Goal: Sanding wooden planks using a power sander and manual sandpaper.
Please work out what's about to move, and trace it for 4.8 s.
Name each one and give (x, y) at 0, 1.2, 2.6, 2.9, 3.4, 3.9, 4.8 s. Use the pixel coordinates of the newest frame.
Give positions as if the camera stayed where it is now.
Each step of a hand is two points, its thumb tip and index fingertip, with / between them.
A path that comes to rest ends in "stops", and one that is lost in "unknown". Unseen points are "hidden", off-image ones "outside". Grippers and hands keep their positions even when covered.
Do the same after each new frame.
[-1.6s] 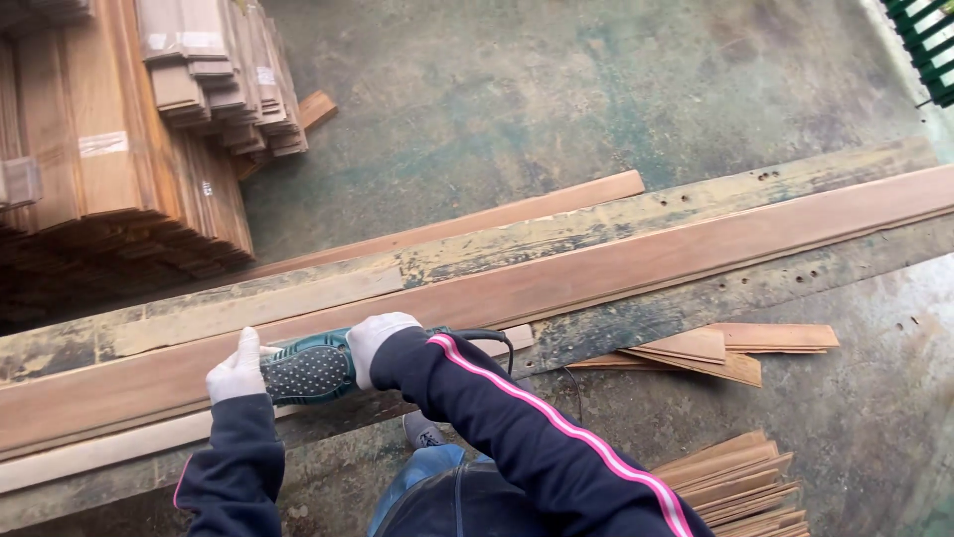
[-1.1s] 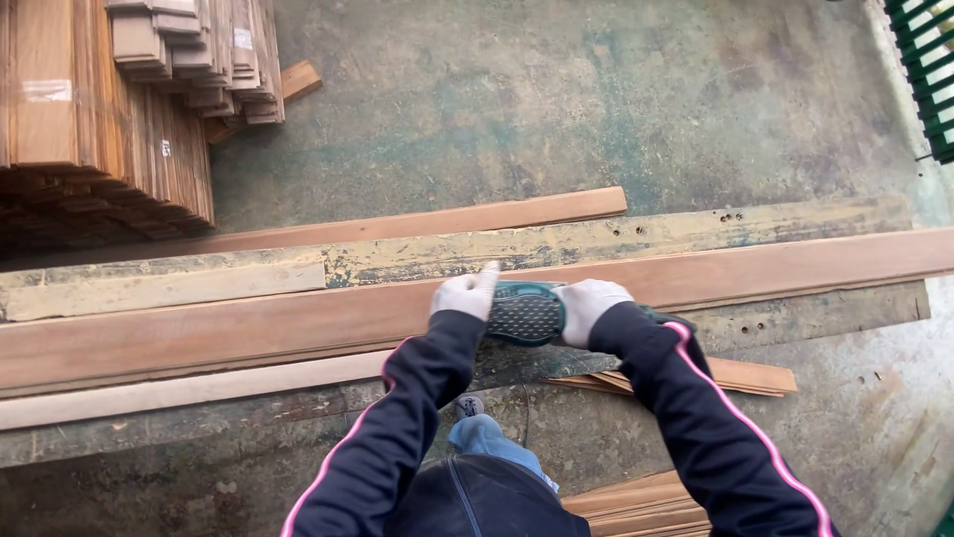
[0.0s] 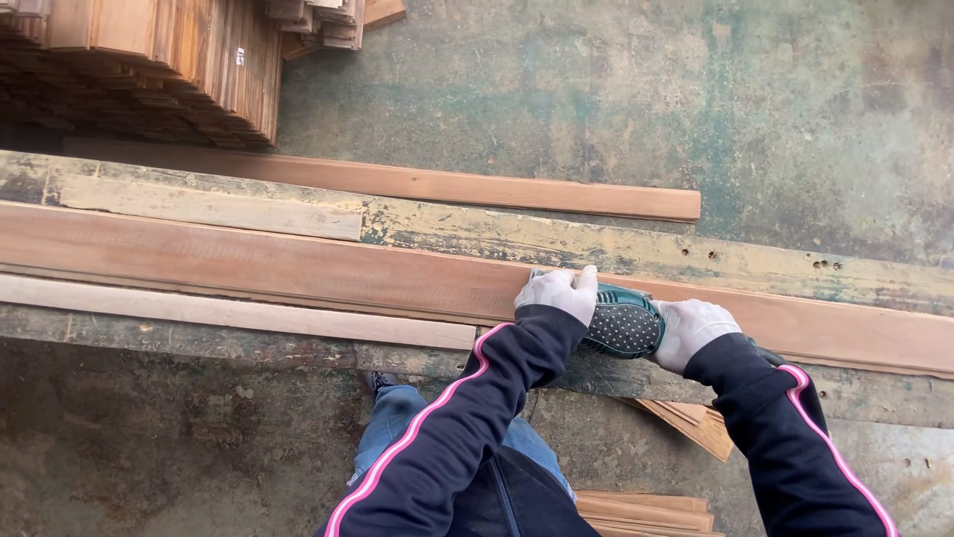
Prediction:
teal electric power sander: (622, 324) (524, 292) (414, 282) (379, 277) (326, 266) (250, 274) (695, 331)
left hand: (591, 268)/(578, 289) (483, 237)/(481, 260) (371, 223)/(379, 249) (334, 220)/(347, 244) (279, 211)/(296, 235) (212, 230)/(222, 236) (679, 270)/(642, 290)
right hand: (642, 341)/(647, 323) (549, 311)/(550, 291) (442, 294)/(439, 273) (410, 289)/(412, 272) (357, 277)/(364, 264) (293, 297)/(306, 286) (696, 359)/(709, 338)

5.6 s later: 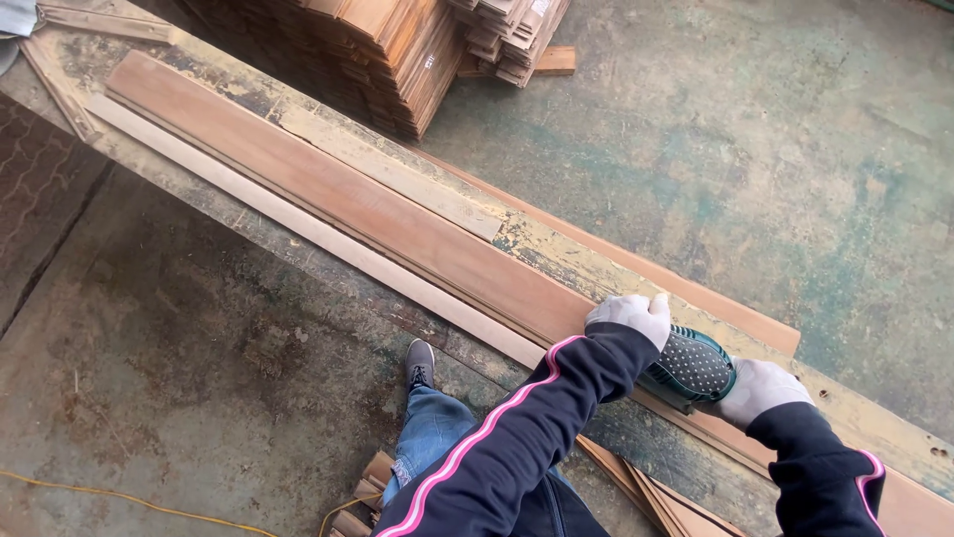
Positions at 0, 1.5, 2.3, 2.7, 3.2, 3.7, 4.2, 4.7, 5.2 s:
teal electric power sander: (692, 367) (540, 279) (432, 220) (409, 200) (336, 184) (386, 259) (681, 419) (849, 467) (857, 483)
left hand: (661, 294)/(647, 314) (500, 214)/(505, 238) (400, 158)/(411, 184) (385, 148)/(392, 168) (318, 155)/(315, 164) (366, 202)/(367, 231) (671, 364)/(640, 368) (840, 405)/(795, 412) (839, 419)/(801, 428)
right hand: (693, 402)/(713, 385) (549, 312)/(573, 300) (441, 244)/(470, 241) (430, 221)/(444, 221) (364, 205)/(376, 201) (430, 303)/(439, 293) (731, 468)/(731, 455) (872, 495)/(870, 477) (876, 513)/(878, 490)

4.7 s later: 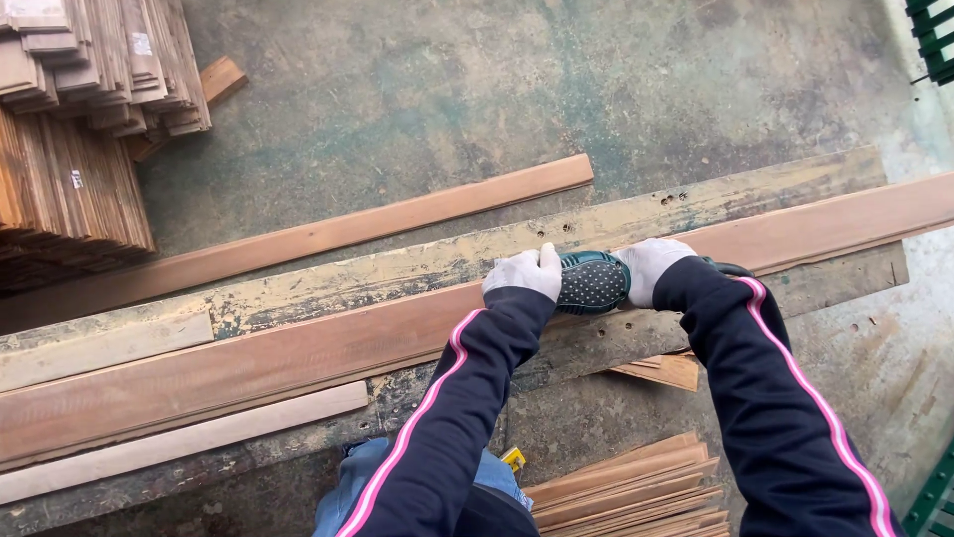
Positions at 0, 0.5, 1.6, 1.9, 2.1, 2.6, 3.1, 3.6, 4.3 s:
teal electric power sander: (592, 283) (603, 291) (485, 303) (465, 305) (455, 308) (417, 310) (378, 317) (341, 328) (272, 340)
left hand: (550, 246)/(540, 269) (559, 255)/(554, 277) (432, 271)/(440, 294) (408, 275)/(419, 296) (396, 277)/(409, 298) (357, 280)/(373, 300) (318, 285)/(336, 305) (280, 296)/(300, 315) (207, 310)/(235, 326)
right hand: (617, 292)/(614, 277) (624, 304)/(622, 283) (524, 302)/(523, 291) (496, 305)/(496, 293) (487, 306)/(483, 295) (449, 312)/(444, 297) (407, 322)/(410, 301) (374, 329)/(376, 312) (301, 342)/(309, 324)

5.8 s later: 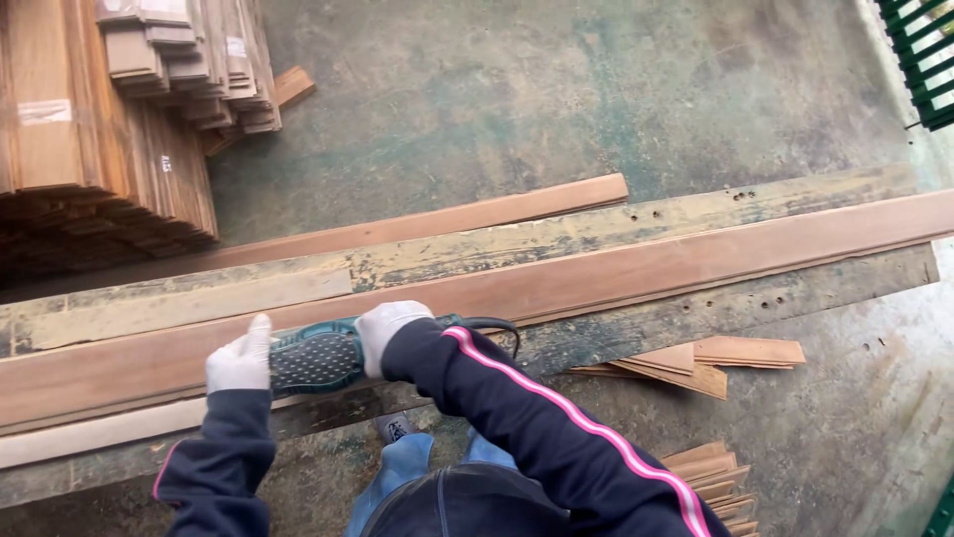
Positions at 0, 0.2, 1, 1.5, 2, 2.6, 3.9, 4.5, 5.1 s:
teal electric power sander: (316, 359) (462, 332) (722, 249) (702, 252) (677, 249) (605, 261) (383, 316) (290, 337) (338, 336)
left hand: (259, 318)/(275, 341) (427, 293)/(422, 318) (682, 216)/(672, 237) (660, 220)/(653, 237) (630, 224)/(629, 238) (548, 235)/(551, 252) (320, 282)/(334, 303) (225, 309)/(247, 322) (268, 309)/(293, 325)
right hand: (376, 356)/(381, 347) (517, 332)/(514, 324) (737, 265)/(733, 249) (722, 259)/(713, 246) (699, 256)/(687, 244) (627, 273)/(624, 254) (408, 325)/(421, 309) (324, 345)/(333, 329) (365, 339)/(375, 325)

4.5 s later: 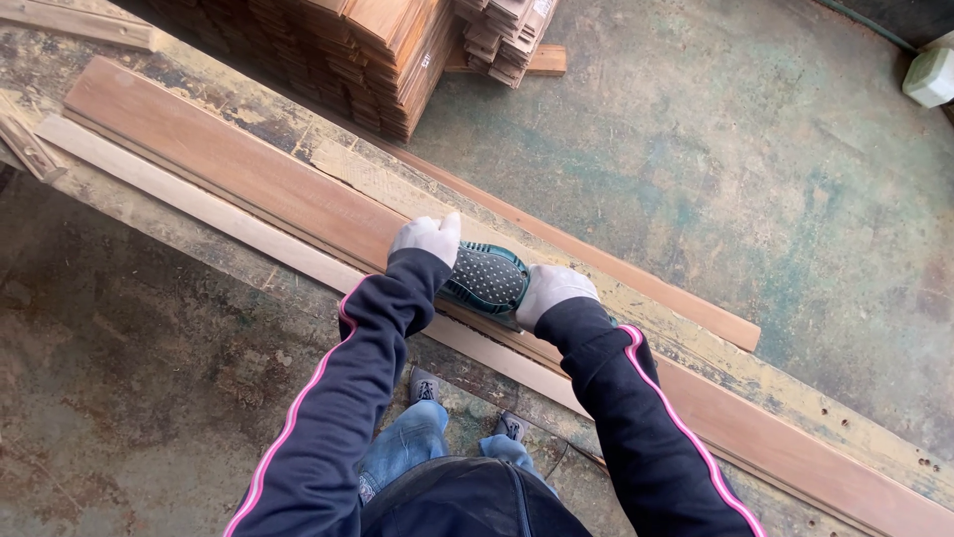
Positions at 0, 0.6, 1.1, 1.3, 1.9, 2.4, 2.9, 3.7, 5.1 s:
teal electric power sander: (486, 279) (528, 309) (645, 374) (694, 406) (573, 340) (599, 360) (800, 455) (578, 366) (637, 407)
left hand: (449, 217)/(446, 237) (490, 245)/(487, 268) (607, 309)/(597, 329) (655, 336)/(643, 358) (529, 276)/(526, 303) (557, 290)/(553, 316) (762, 385)/(746, 405) (536, 302)/(536, 324) (593, 340)/(588, 358)
right hand: (523, 311)/(532, 301) (559, 332)/(567, 323) (667, 398)/(673, 381) (706, 432)/(720, 418) (603, 365)/(603, 341) (636, 385)/(637, 368) (802, 471)/(805, 455) (589, 390)/(605, 362) (654, 438)/(662, 402)

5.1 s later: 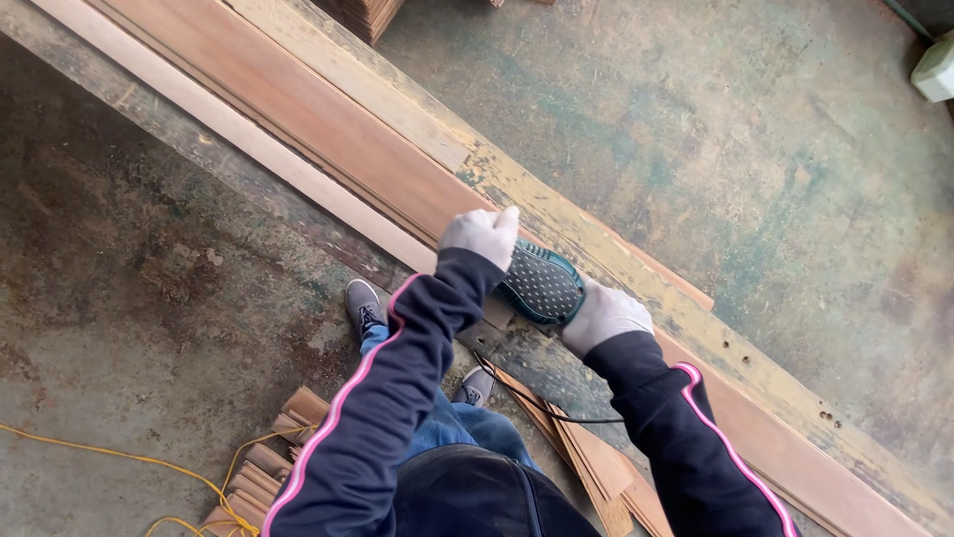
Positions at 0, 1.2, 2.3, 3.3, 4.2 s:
teal electric power sander: (541, 283) (583, 304) (735, 422) (446, 241) (312, 159)
left hand: (510, 204)/(506, 232) (556, 237)/(549, 261) (719, 356)/(704, 367) (411, 162)/(416, 186) (259, 69)/(275, 101)
right hand: (549, 312)/(569, 285) (618, 338)/(623, 318) (739, 444)/(747, 421) (459, 265)/(486, 252) (336, 198)/(368, 183)

